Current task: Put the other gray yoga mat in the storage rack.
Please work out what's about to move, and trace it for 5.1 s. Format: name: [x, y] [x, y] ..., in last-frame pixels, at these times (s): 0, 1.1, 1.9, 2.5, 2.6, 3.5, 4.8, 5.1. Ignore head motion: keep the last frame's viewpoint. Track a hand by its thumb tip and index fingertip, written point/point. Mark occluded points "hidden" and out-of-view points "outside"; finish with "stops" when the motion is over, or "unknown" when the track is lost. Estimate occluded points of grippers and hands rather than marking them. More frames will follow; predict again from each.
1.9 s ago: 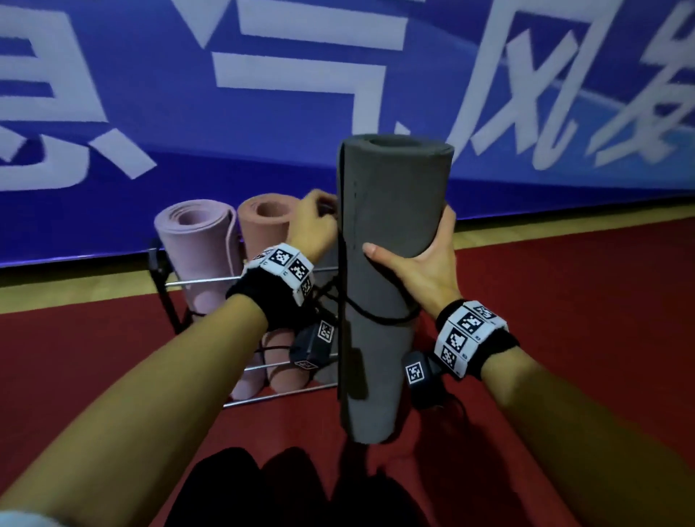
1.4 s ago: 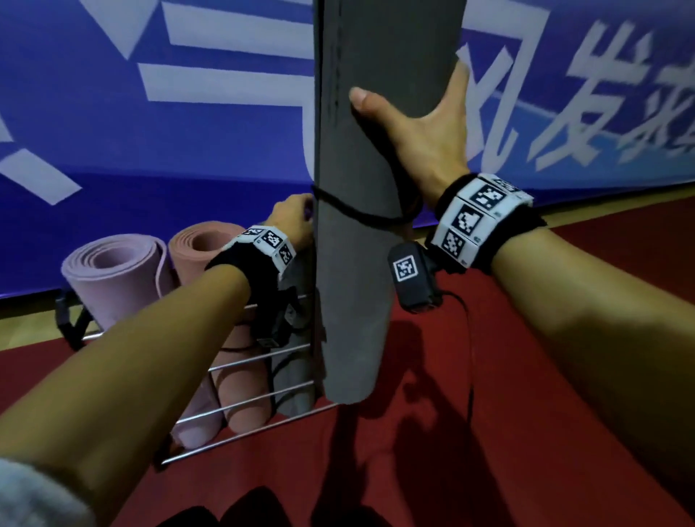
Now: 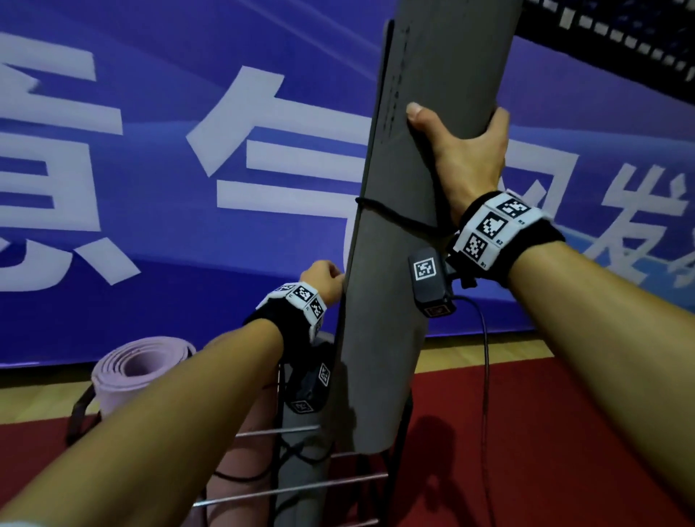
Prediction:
rolled gray yoga mat with black strap: [410, 212] [410, 244] [411, 244] [395, 237] [387, 237] [401, 252] [411, 253] [412, 253]
left hand: [343, 278]/[340, 285] [382, 408]/[345, 358] [349, 397]/[339, 352] [323, 378]/[332, 355] [321, 380]/[331, 355] [325, 378]/[332, 347] [346, 363]/[341, 332] [337, 350]/[338, 337]
right hand: [413, 102]/[468, 103] [395, 225]/[463, 195] [379, 293]/[437, 273] [366, 276]/[424, 262] [359, 277]/[416, 262] [377, 297]/[426, 274] [389, 303]/[433, 277] [390, 303]/[433, 277]

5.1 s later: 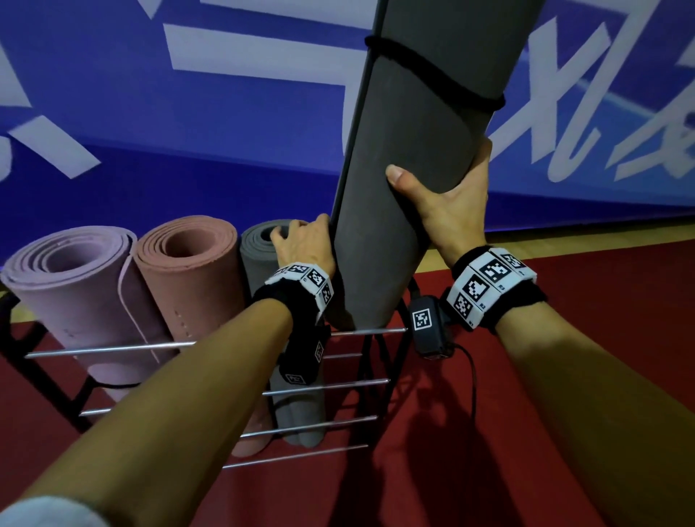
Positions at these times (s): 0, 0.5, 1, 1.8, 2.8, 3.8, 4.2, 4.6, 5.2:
rolled gray yoga mat with black strap: [431, 85] [434, 85] [424, 88] [372, 192] [379, 205] [375, 204] [373, 207] [374, 209] [370, 204]
left hand: [327, 242]/[329, 226] [335, 248]/[333, 234] [328, 258]/[328, 236] [338, 251]/[323, 189] [380, 252]/[337, 185] [373, 242]/[336, 183] [371, 245]/[331, 185] [373, 262]/[324, 215] [386, 273]/[318, 211]
right hand: [394, 167]/[460, 132] [396, 163]/[463, 128] [395, 170]/[446, 138] [350, 253]/[405, 211] [418, 221]/[404, 219] [413, 230]/[393, 237] [416, 226]/[390, 238] [420, 301]/[396, 315] [398, 326]/[383, 341]

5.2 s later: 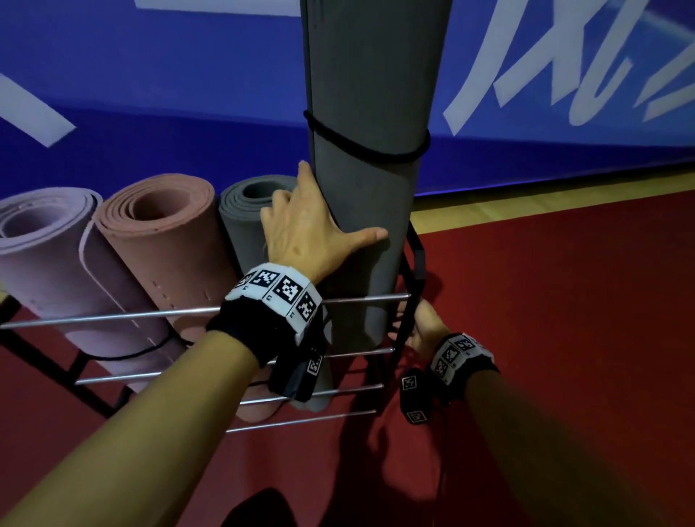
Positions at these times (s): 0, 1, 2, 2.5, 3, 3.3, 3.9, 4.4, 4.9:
rolled gray yoga mat with black strap: [367, 150] [371, 150] [366, 205] [364, 223] [363, 227] [356, 245] [351, 254] [360, 255] [359, 259]
left hand: [386, 228]/[305, 160] [375, 232]/[320, 156] [372, 246]/[304, 156] [372, 255]/[309, 153] [382, 240]/[315, 168] [372, 260]/[295, 160] [370, 222]/[305, 168] [377, 229]/[311, 148] [374, 229]/[305, 152]
right hand: [404, 288]/[388, 305] [392, 292]/[381, 304] [399, 293]/[395, 301] [402, 290]/[396, 296] [411, 184]/[392, 196] [400, 228]/[392, 235] [400, 237]/[378, 222] [412, 238]/[386, 218] [442, 270]/[429, 267]

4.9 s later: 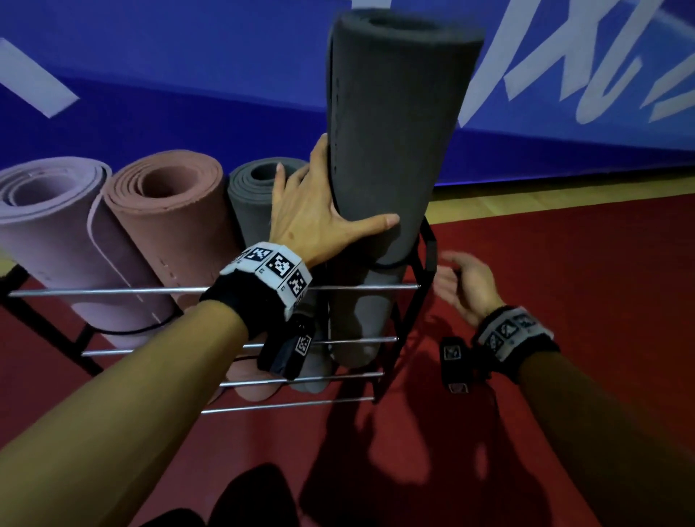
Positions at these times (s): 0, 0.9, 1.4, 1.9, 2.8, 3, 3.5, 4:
rolled gray yoga mat with black strap: [376, 241] [376, 244] [376, 245] [374, 264] [373, 274] [368, 280] [354, 288] [358, 296]
left hand: [394, 212]/[326, 132] [415, 204]/[327, 121] [404, 153]/[330, 66] [422, 133]/[371, 76] [336, 239]/[325, 109] [307, 229]/[317, 127] [297, 231]/[308, 147] [306, 236]/[319, 168]
right hand: [451, 258]/[438, 255] [394, 326]/[392, 332] [403, 341]/[394, 342] [390, 340]/[389, 331] [383, 118]/[395, 95] [353, 172]/[388, 156] [338, 185]/[379, 179] [336, 208]/[369, 198]

